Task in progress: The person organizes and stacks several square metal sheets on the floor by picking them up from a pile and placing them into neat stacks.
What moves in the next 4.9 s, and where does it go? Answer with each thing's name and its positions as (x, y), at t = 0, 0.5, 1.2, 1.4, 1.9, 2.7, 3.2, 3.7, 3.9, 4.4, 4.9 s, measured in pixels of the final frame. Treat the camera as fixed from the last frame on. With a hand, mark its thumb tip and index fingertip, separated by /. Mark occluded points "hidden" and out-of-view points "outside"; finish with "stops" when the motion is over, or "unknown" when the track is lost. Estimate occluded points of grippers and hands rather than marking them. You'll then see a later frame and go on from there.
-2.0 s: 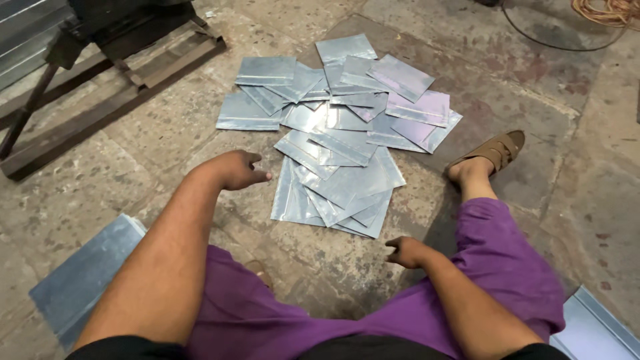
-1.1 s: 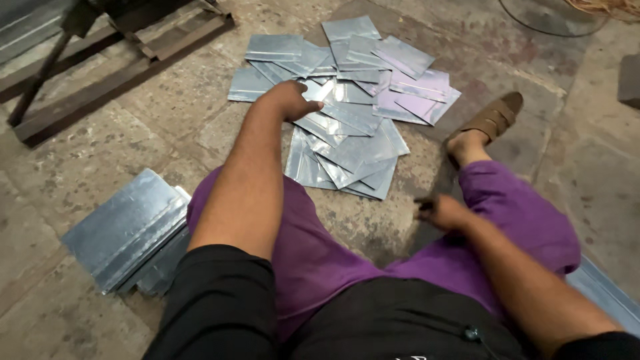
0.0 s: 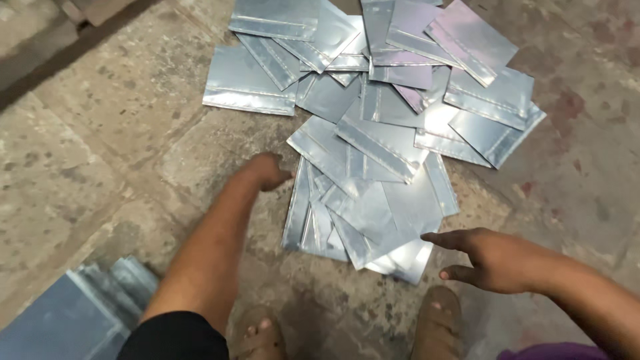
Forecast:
square metal sheet: (472, 42) (472, 42) (472, 42) (472, 42) (472, 42) (472, 42) (466, 55) (456, 56) (407, 84) (351, 97) (322, 108)
square metal sheet: (420, 32) (420, 32) (420, 32) (420, 32) (420, 32) (415, 37) (420, 44) (403, 51) (362, 67) (332, 104) (310, 118)
left hand: (295, 175)/(281, 155) (333, 151)/(308, 119) (349, 171)/(331, 134) (349, 172)/(332, 134) (345, 177)/(331, 138) (390, 47)/(377, 61) (398, 50)/(381, 56) (369, 47)/(371, 45) (329, 76)/(334, 82) (316, 101)/(310, 95) (284, 104)/(284, 103)
right hand: (440, 278)/(419, 233) (426, 262)/(415, 240) (434, 220)/(438, 196) (407, 198)/(408, 174) (364, 153)/(372, 146) (484, 101)/(480, 105) (501, 82)/(499, 91) (489, 102)/(488, 99) (427, 144)/(425, 142) (357, 167)/(360, 179) (346, 132)/(354, 132)

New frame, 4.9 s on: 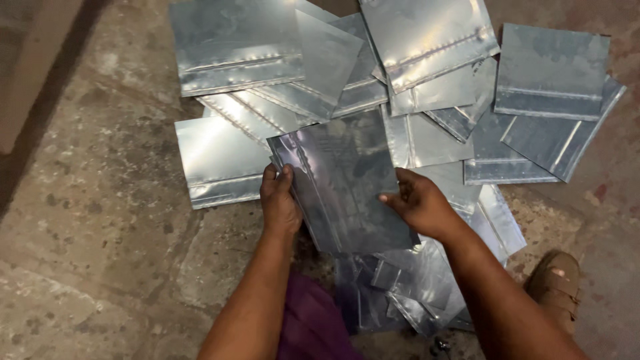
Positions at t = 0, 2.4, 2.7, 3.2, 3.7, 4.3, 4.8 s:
square metal sheet: (345, 182) (227, 173) (240, 195) (233, 190) (233, 191) (221, 189) (219, 185)
square metal sheet: (330, 190) (240, 183) (256, 207) (246, 202) stops
square metal sheet: (238, 42) (238, 42) (238, 42) (246, 45) (295, 54) (291, 63) (279, 65)
left hand: (289, 168)/(287, 163) (278, 244)/(261, 220) (287, 249)/(273, 228) (277, 251)/(264, 222) (274, 249)/(255, 218) (277, 250)/(260, 215) (283, 251)/(261, 217)
right hand: (379, 197)/(386, 185) (198, 244)/(193, 235) (306, 41)/(315, 35) (301, 28)/(308, 35) (345, 77)/(357, 91) (328, 40)/(345, 17) (296, 47)/(313, 17)

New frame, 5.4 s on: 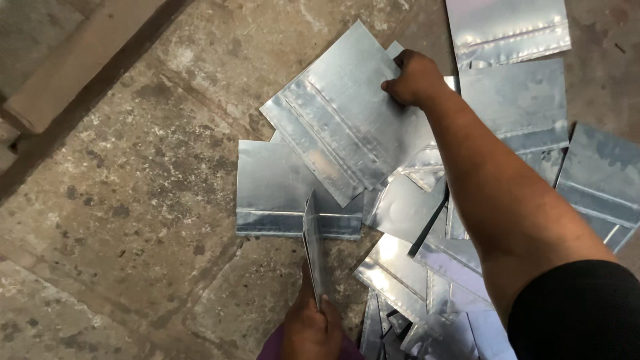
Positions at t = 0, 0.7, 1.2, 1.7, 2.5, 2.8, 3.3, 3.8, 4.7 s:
square metal sheet: (312, 252) (307, 253) (312, 269) (296, 265) (285, 262) (287, 261) (297, 277) (291, 270) (289, 269)
square metal sheet: (348, 102) (357, 157) (338, 270) (299, 266) (282, 262) (284, 261) (298, 277) hidden hidden
square metal sheet: (405, 150) (451, 138) (365, 275) hidden hidden hidden hidden hidden hidden
square metal sheet: (513, 108) (513, 108) (513, 108) (513, 108) (488, 111) (502, 112) (382, 207) (311, 270) (309, 270)
square metal sheet: (520, 165) (520, 165) (520, 165) (520, 165) (520, 165) (520, 165) (520, 165) (520, 165) (500, 124)
left hand: (324, 299)/(307, 258) (317, 299)/(307, 259) (328, 284)/(314, 254) (299, 288)/(288, 265) (282, 292)/(266, 264) (284, 292)/(266, 268) (290, 277)/(285, 263) (301, 279)/(287, 264) (291, 290)/(274, 266)
right hand: (384, 88)/(399, 61) (380, 150)/(383, 127) (351, 279)/(344, 240) (449, 179)/(447, 169) (521, 124)/(569, 112) (547, 123)/(544, 119) (390, 260)/(386, 252) (352, 317)/(331, 292) (492, 144)/(547, 141)

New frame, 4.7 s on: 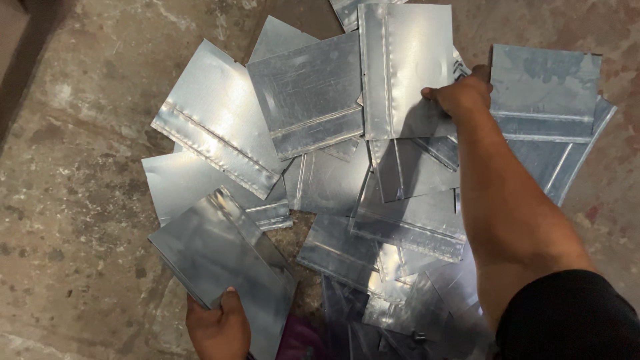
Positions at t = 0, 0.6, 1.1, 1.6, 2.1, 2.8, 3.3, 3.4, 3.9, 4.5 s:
square metal sheet: (225, 272) (230, 272) (224, 281) (227, 261) (236, 255) (239, 261) (236, 273) (233, 276) (228, 278) (224, 278)
square metal sheet: (406, 72) (395, 89) (223, 283) (222, 262) (225, 254) (218, 268) (221, 282) (218, 286) hidden hidden
square metal sheet: (308, 93) (308, 93) (308, 93) (308, 93) (314, 97) (311, 163) (247, 259) (236, 256) (229, 250) (227, 269)
left hand: (228, 292)/(210, 272) (231, 286)/(217, 271) (231, 274)/(227, 259) (235, 289)/(217, 270) (243, 289)/(222, 268) (248, 282)/(234, 261) (232, 270)/(239, 256) (227, 274)/(237, 256) (246, 273)/(230, 260) (249, 282)/(219, 265)
right hand: (425, 93)/(481, 74) (440, 106)/(440, 92) (279, 287)/(274, 257) (372, 102)/(376, 96) (316, 40)/(334, 36) (317, 136)/(353, 128) (254, 250)/(281, 245) (244, 259)/(268, 253) (259, 246)/(264, 220) (170, 199)/(180, 192)

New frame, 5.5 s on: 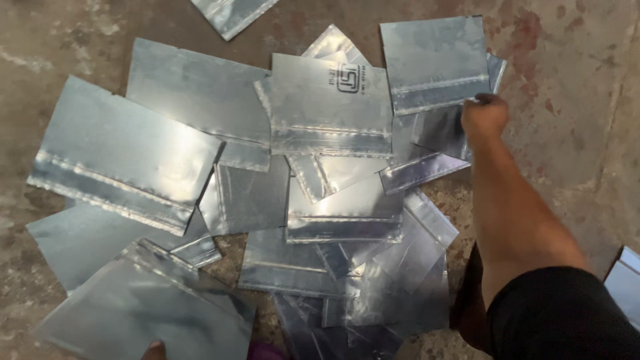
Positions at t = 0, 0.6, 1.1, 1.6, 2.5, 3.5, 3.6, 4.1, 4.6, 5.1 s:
square metal sheet: (150, 310) (146, 308) (143, 307) (151, 318) (170, 321) (190, 321) (181, 315) (168, 315) (151, 303) (165, 318)
square metal sheet: (150, 310) (143, 311) (137, 312) (149, 321) (175, 320) hidden hidden hidden hidden hidden
square metal sheet: (435, 65) (447, 58) (445, 62) (343, 88) (343, 110) (184, 327) (175, 318) (168, 318) (151, 303) (166, 320)
stamped square metal sheet: (331, 106) (331, 106) (331, 106) (331, 106) (343, 137) hidden hidden hidden hidden hidden
square metal sheet: (450, 130) (450, 130) (450, 130) (450, 130) (450, 130) (450, 130) (450, 130) (450, 130) (455, 99) (465, 95)
right hand: (464, 99)/(475, 94) (396, 55)/(376, 14) (394, 61)/(367, 31) (306, 34)/(305, 27) (312, 60)/(310, 42) (141, 267)/(146, 246) (163, 259)/(166, 243) (384, 115)/(385, 112) (461, 134)/(481, 141) (472, 128)/(480, 135)

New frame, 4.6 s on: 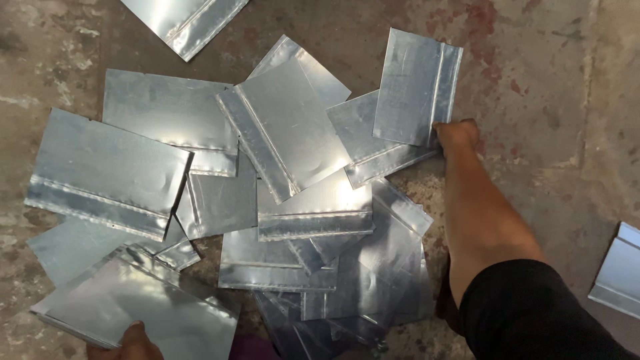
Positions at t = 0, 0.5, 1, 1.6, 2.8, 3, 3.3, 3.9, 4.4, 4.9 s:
square metal sheet: (140, 305) (150, 318) (155, 315) (152, 320) (165, 316) (164, 318) (158, 327) (160, 319) (163, 315) (163, 323)
square metal sheet: (140, 305) (150, 318) (155, 315) (152, 320) (165, 316) (164, 318) hidden hidden hidden hidden
square metal sheet: (418, 90) (427, 84) (307, 147) (281, 129) (248, 200) (242, 250) (158, 326) (142, 325) (146, 321) (149, 329)
square metal sheet: (284, 130) (284, 130) (284, 130) (284, 130) (239, 208) (232, 260) (142, 342) hidden hidden hidden
square metal sheet: (108, 173) (108, 173) (108, 173) (108, 173) (108, 173) (108, 173) (108, 173) (101, 176) (76, 173) (190, 275)
left hand: (131, 318)/(109, 305) (140, 323)/(127, 309) (144, 317)/(129, 304) (143, 327)/(130, 317) (151, 320)/(131, 303) (150, 316)/(133, 301) (126, 311)/(142, 300) (155, 321)/(137, 310) (157, 316)/(136, 302) (130, 314)/(146, 309)
right hand: (434, 124)/(456, 129) (444, 117)/(453, 123) (279, 162)/(268, 161) (312, 115)/(329, 105) (266, 197)/(255, 158) (258, 243)/(247, 204) (189, 305)/(178, 268) (163, 153)/(166, 115) (147, 148)/(153, 131) (247, 227)/(225, 236)

